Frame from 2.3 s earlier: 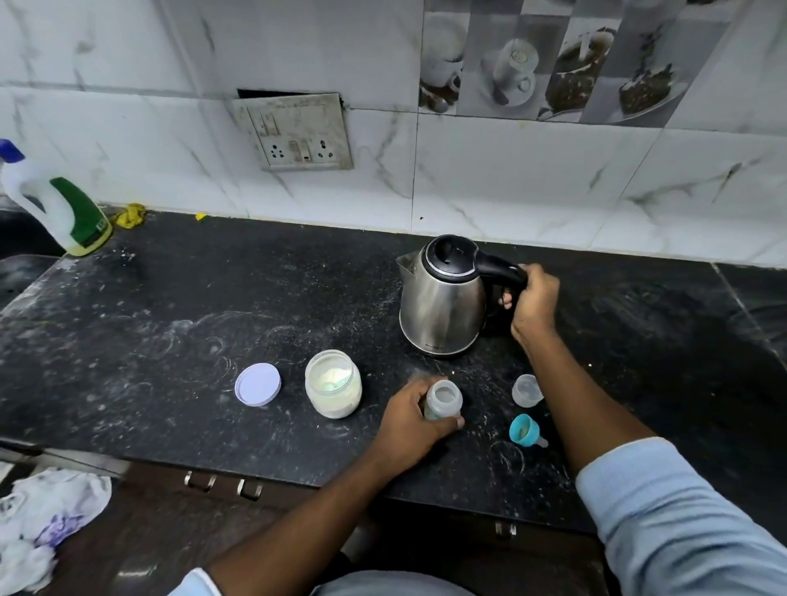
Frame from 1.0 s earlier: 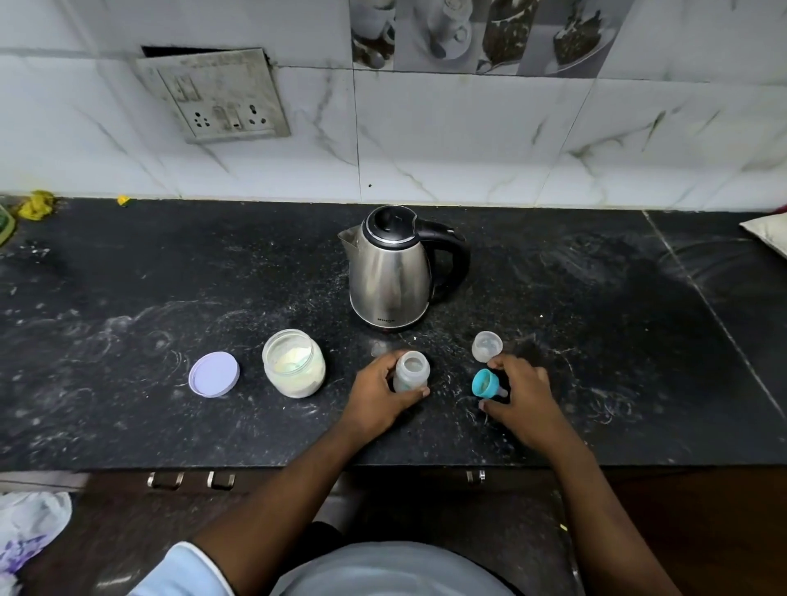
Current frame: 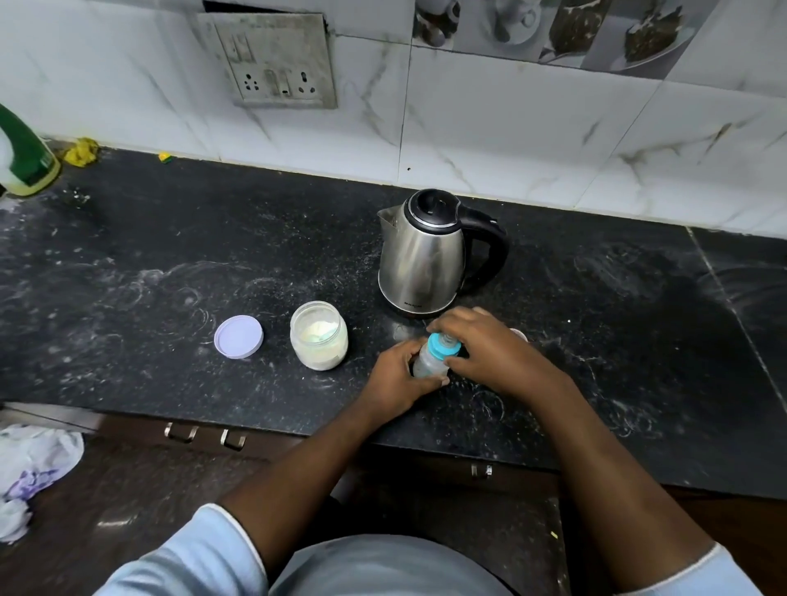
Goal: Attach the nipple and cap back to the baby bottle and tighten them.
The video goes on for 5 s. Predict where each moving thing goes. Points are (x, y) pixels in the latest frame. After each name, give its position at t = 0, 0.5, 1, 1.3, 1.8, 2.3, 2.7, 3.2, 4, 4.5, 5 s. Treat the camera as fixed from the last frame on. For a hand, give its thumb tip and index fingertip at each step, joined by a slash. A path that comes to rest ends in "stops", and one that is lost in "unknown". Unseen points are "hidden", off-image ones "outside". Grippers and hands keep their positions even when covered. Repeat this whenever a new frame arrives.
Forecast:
right hand: (450, 361)/(429, 330) (434, 363)/(435, 338) (433, 357)/(431, 333) (446, 356)/(430, 332) (415, 351)/(447, 339) (428, 356)/(457, 349) (428, 365)/(444, 343) (429, 358)/(441, 341) (415, 370)/(438, 338) (428, 363)/(431, 335) (420, 350)/(446, 339)

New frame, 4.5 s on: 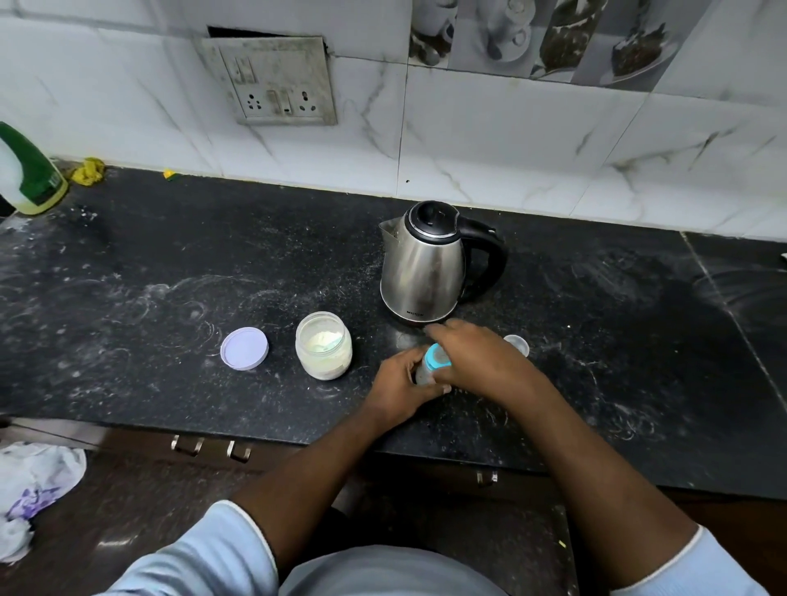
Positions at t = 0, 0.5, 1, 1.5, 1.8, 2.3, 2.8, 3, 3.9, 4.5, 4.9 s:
clear plastic baby bottle: (427, 374) (425, 375) (429, 373) (428, 374) (428, 375) (440, 376) (449, 385) (456, 374) (456, 346) (451, 346) (452, 356)
bottle nipple with blue ring: (438, 356) (436, 354) (440, 356) (441, 357) (437, 357) (435, 345) (465, 330) (469, 322) (470, 298) (461, 294) (463, 300)
left hand: (447, 390)/(439, 361) (443, 390)/(440, 359) (447, 389)/(440, 357) (449, 389)/(442, 357) (447, 390)/(439, 358) (451, 386)/(451, 350) (469, 405)/(485, 377) (476, 389)/(482, 371) (485, 356)/(481, 329) (481, 363)/(483, 335) (486, 374)/(487, 355)
right hand: (431, 370)/(434, 343) (423, 357)/(448, 346) (441, 374)/(432, 348) (450, 374)/(433, 353) (442, 371)/(439, 349) (447, 361)/(440, 317) (437, 352)/(461, 337) (443, 338)/(482, 331) (445, 314)/(458, 290) (459, 309)/(444, 265) (454, 317)/(436, 284)

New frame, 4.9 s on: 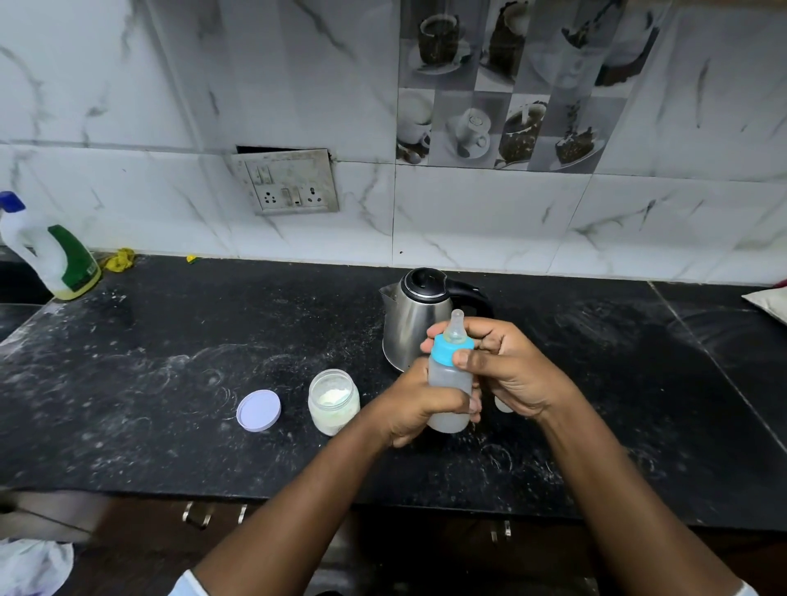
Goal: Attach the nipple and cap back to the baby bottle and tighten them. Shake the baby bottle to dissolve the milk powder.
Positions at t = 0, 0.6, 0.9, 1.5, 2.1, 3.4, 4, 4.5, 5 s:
clear plastic baby bottle: (449, 393) (444, 379) (446, 393) (447, 394) (462, 394) (455, 384) (460, 388) (430, 413) (455, 407)
bottle nipple with blue ring: (454, 344) (446, 345) (439, 357) (450, 360) (473, 368) (470, 353) (477, 357) (448, 365) (472, 353)
clear plastic bottle cap: (503, 404) (503, 404) (509, 396) (490, 344) (487, 355) (477, 336) (486, 342) (454, 348) (480, 336)
left hand: (479, 406)/(479, 391) (475, 385)/(464, 365) (477, 391)/(459, 376) (472, 402)/(463, 373) (483, 406)/(482, 378) (482, 415)/(459, 351) (437, 459)/(420, 412) (431, 468)/(403, 418) (430, 468)/(403, 416)
right hand: (447, 356)/(430, 333) (464, 339)/(457, 313) (497, 406)/(516, 370) (490, 372)/(490, 318) (505, 370)/(464, 335) (462, 377)/(484, 310) (459, 386)/(492, 322) (441, 395)/(465, 328) (464, 381)/(489, 315)

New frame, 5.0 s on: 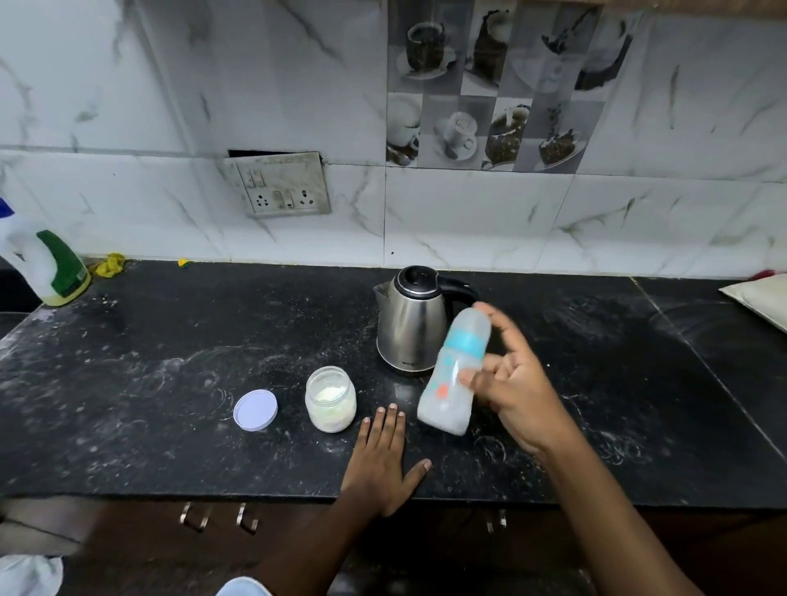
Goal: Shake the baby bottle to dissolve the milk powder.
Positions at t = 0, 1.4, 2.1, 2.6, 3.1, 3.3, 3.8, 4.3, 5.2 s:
clear plastic baby bottle: (450, 393) (457, 412) (485, 353) (474, 367) (457, 373) (449, 400) (452, 402) (442, 412) (478, 359)
bottle nipple with blue ring: (465, 342) (468, 360) (526, 328) (505, 331) (484, 333) (465, 351) (469, 354) (455, 364) (514, 334)
clear plastic bottle cap: (472, 323) (473, 341) (544, 320) (518, 320) (496, 320) (472, 334) (477, 337) (462, 346) (529, 324)
right hand: (457, 368)/(480, 306) (465, 391)/(480, 321) (493, 353)/(535, 307) (485, 357)/(513, 310) (467, 361)/(493, 312) (456, 376)/(475, 319) (460, 379)/(479, 321) (452, 389)/(469, 329) (487, 353)/(520, 315)

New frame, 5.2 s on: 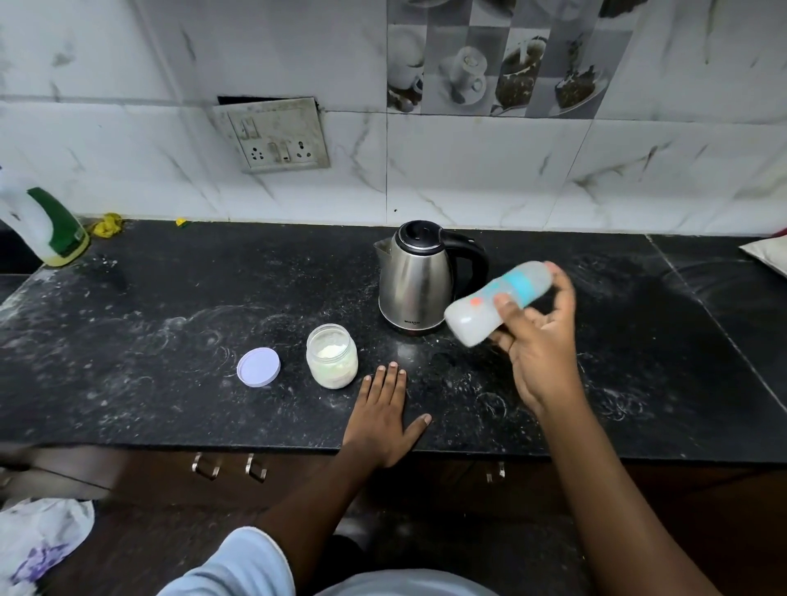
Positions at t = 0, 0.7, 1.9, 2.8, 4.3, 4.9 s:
clear plastic baby bottle: (480, 313) (456, 347) (445, 373) (474, 329) (471, 339) (473, 347)
bottle nipple with blue ring: (519, 288) (480, 308) (459, 331) (514, 309) (501, 305) (504, 311)
clear plastic bottle cap: (535, 276) (489, 292) (466, 313) (531, 302) (516, 293) (518, 299)
right hand: (489, 307)/(526, 268) (463, 332)/(489, 285) (451, 349)/(471, 297) (485, 324)/(520, 292) (481, 330)/(510, 287) (486, 334)/(511, 291)

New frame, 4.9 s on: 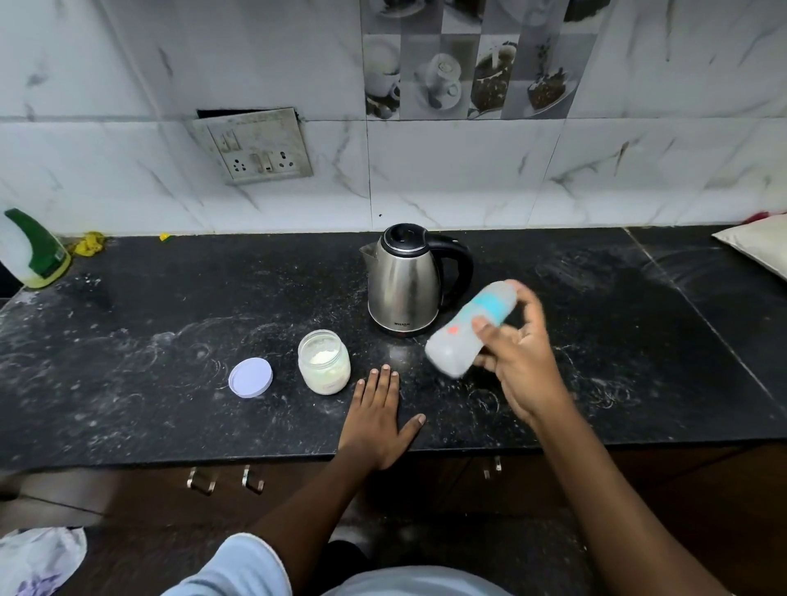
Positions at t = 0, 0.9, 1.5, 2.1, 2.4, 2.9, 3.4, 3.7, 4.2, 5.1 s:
clear plastic baby bottle: (461, 343) (437, 367) (464, 327) (450, 345) (438, 371) (437, 365) (440, 366) (444, 363) (447, 355) (459, 339)
bottle nipple with blue ring: (489, 306) (452, 325) (497, 297) (473, 305) (447, 325) (447, 320) (452, 321) (460, 320) (465, 313) (483, 298)
clear plastic bottle cap: (502, 294) (459, 309) (510, 287) (484, 291) (451, 306) (452, 301) (457, 303) (467, 302) (473, 295) (494, 283)
right hand: (473, 329)/(495, 287) (442, 338)/(462, 295) (475, 315)/(504, 280) (462, 323)/(487, 279) (444, 344)/(459, 287) (443, 337)/(463, 281) (447, 333)/(466, 286) (450, 337)/(470, 290) (452, 331)/(475, 285) (466, 323)/(493, 275)

